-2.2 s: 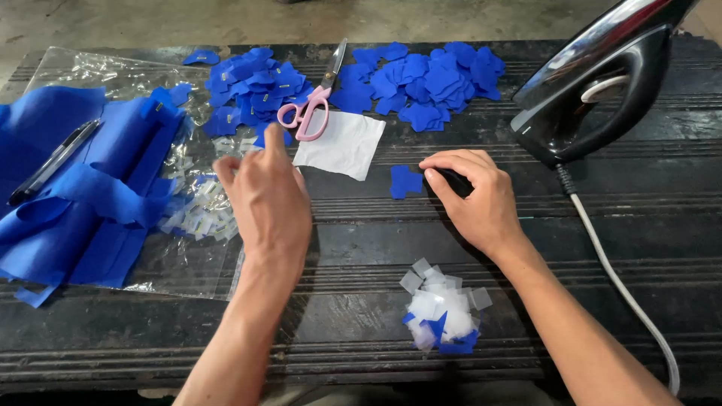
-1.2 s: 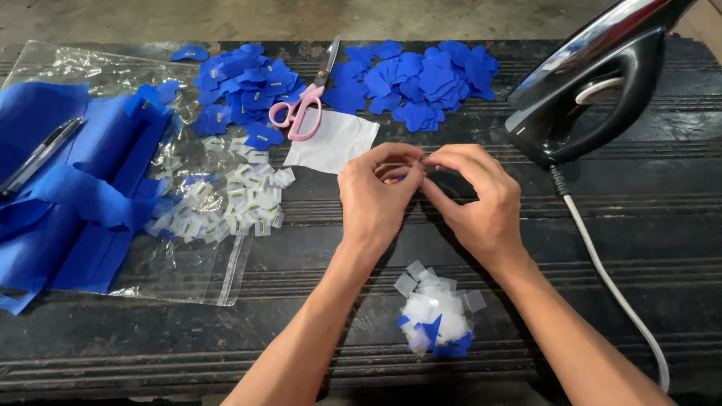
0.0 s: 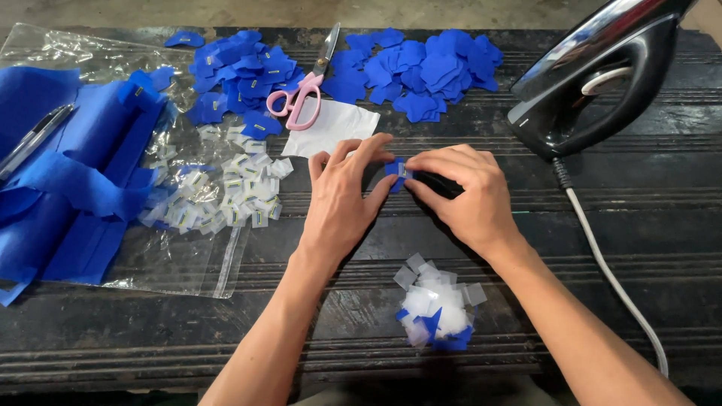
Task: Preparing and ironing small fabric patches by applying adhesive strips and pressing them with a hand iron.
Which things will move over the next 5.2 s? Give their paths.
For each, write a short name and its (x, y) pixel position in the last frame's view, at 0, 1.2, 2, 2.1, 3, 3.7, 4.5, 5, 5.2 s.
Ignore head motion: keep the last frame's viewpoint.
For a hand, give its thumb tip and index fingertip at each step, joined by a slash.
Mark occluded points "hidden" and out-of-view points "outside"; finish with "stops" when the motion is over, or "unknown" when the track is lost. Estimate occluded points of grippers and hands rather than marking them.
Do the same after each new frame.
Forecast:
small translucent adhesive label: (404, 170) (400, 177) (401, 176) (402, 176) (420, 165) (413, 168) (414, 168) (409, 169) (408, 170)
left hand: (394, 180)/(391, 137) (363, 137)/(359, 116) (368, 101)/(368, 121) (364, 106)/(372, 121) (419, 168)/(419, 160) (409, 170)/(414, 144) (403, 170)/(401, 139) stops

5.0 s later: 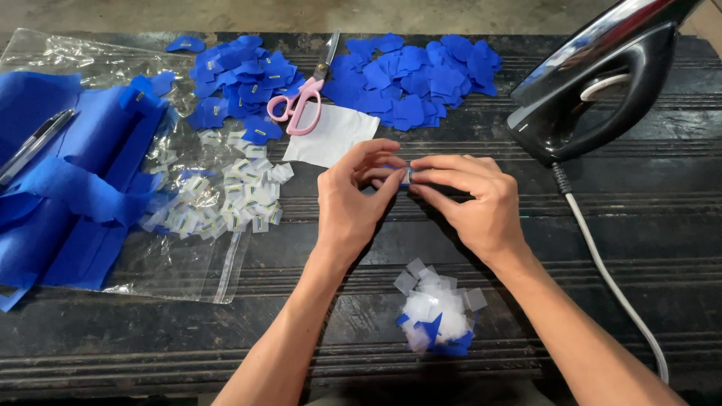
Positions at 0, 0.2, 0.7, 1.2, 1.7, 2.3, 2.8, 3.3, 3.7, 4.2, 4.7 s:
small translucent adhesive label: (408, 175) (407, 176) (413, 169) (398, 172) (397, 175) (395, 175) stops
left hand: (401, 174)/(399, 145) (401, 176)/(399, 146) (389, 182)/(390, 139) (388, 189)/(383, 143) (395, 193)/(383, 144) stops
right hand: (411, 183)/(409, 180) (411, 184)/(409, 181) (416, 178)/(416, 167) (404, 181)/(400, 165) (400, 181)/(400, 159) stops

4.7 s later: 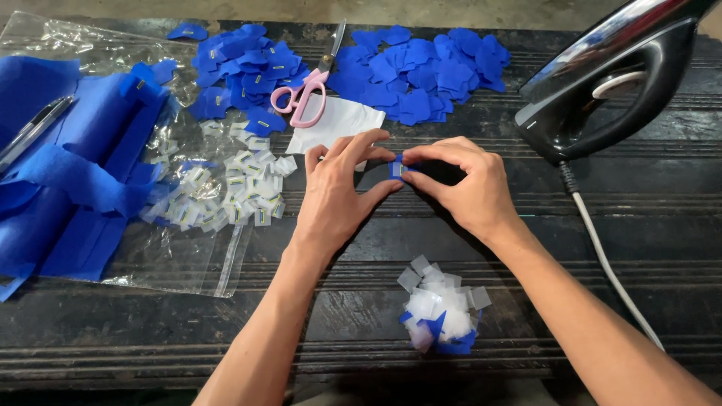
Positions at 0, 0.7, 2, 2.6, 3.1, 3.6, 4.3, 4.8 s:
left hand: (399, 189)/(389, 136) (401, 188)/(396, 159) (400, 185)/(395, 174) stops

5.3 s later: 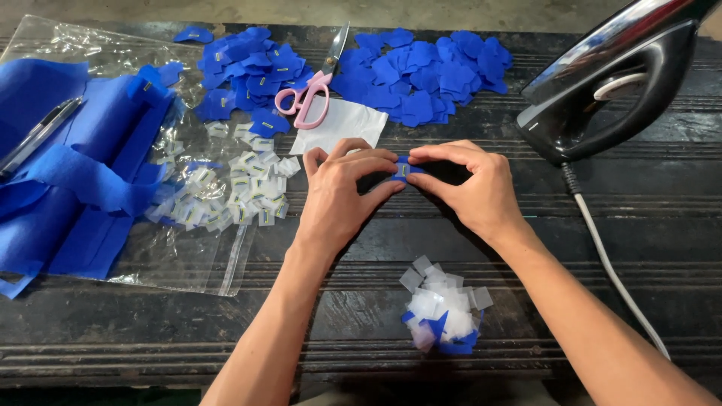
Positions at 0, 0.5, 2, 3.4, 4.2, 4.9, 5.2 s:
white pressing cloth: (341, 124) (341, 124) (344, 133) (405, 170) stops
left hand: (402, 186)/(395, 173) (401, 187)/(398, 159) (347, 176)/(357, 126) (377, 171)/(374, 159) (411, 191)/(394, 159) stops
right hand: (406, 176)/(408, 153) (410, 176)/(414, 152) (413, 179)/(417, 154) (440, 149)/(433, 154) (427, 181)/(431, 162) (607, 124)/(628, 153) (617, 120)/(644, 119)

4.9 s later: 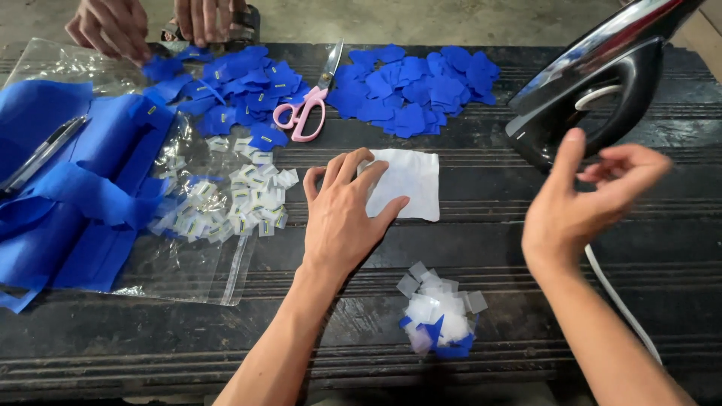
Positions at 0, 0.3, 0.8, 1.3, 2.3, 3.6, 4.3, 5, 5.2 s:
black clothes iron: (593, 90) (593, 92) (581, 96) (520, 168) (498, 184) (494, 187) (489, 188) (557, 97) (569, 84)
left hand: (405, 200)/(386, 170) (406, 200)/(387, 172) (409, 203)/(387, 173) (413, 210)/(388, 173) stops
right hand: (585, 133)/(605, 160) (595, 129)/(619, 128) (613, 101)/(620, 100) (500, 134)/(533, 134) (471, 169)/(500, 141) (474, 178)/(498, 145) (470, 178)/(493, 148) (589, 65)/(607, 100) (618, 67)/(620, 90)

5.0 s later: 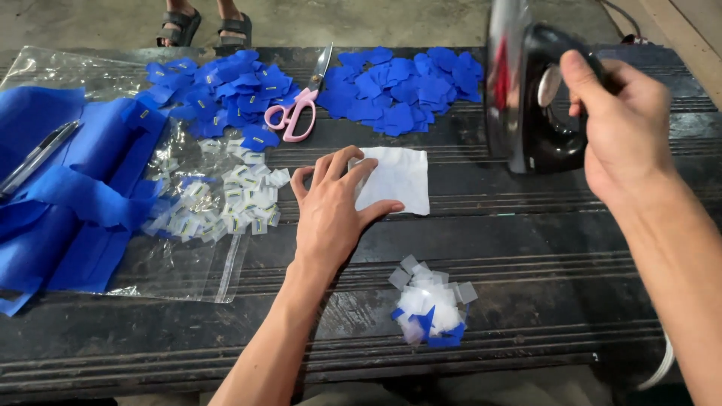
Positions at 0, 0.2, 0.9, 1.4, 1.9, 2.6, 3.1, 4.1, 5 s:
black clothes iron: (536, 90) (547, 78) (554, 90) stops
white pressing cloth: (389, 180) (389, 180) (389, 179) (387, 178) (383, 162) (366, 150) (343, 147) (327, 142) (327, 142)
left hand: (402, 205)/(375, 168) (402, 205)/(375, 168) (405, 204)/(375, 160) (404, 213)/(387, 179) (380, 180)/(378, 181) (366, 166)/(361, 166) (373, 165)/(343, 153) (390, 189)/(380, 165) (387, 191)/(380, 171)
right hand: (565, 60)/(583, 92) (592, 61)/(595, 83) (595, 100)/(619, 116) (437, 166)/(439, 156) (430, 175)/(428, 173) (412, 184)/(404, 176) (410, 184)/(405, 178) (396, 177)/(395, 165) (396, 184)/(396, 168)

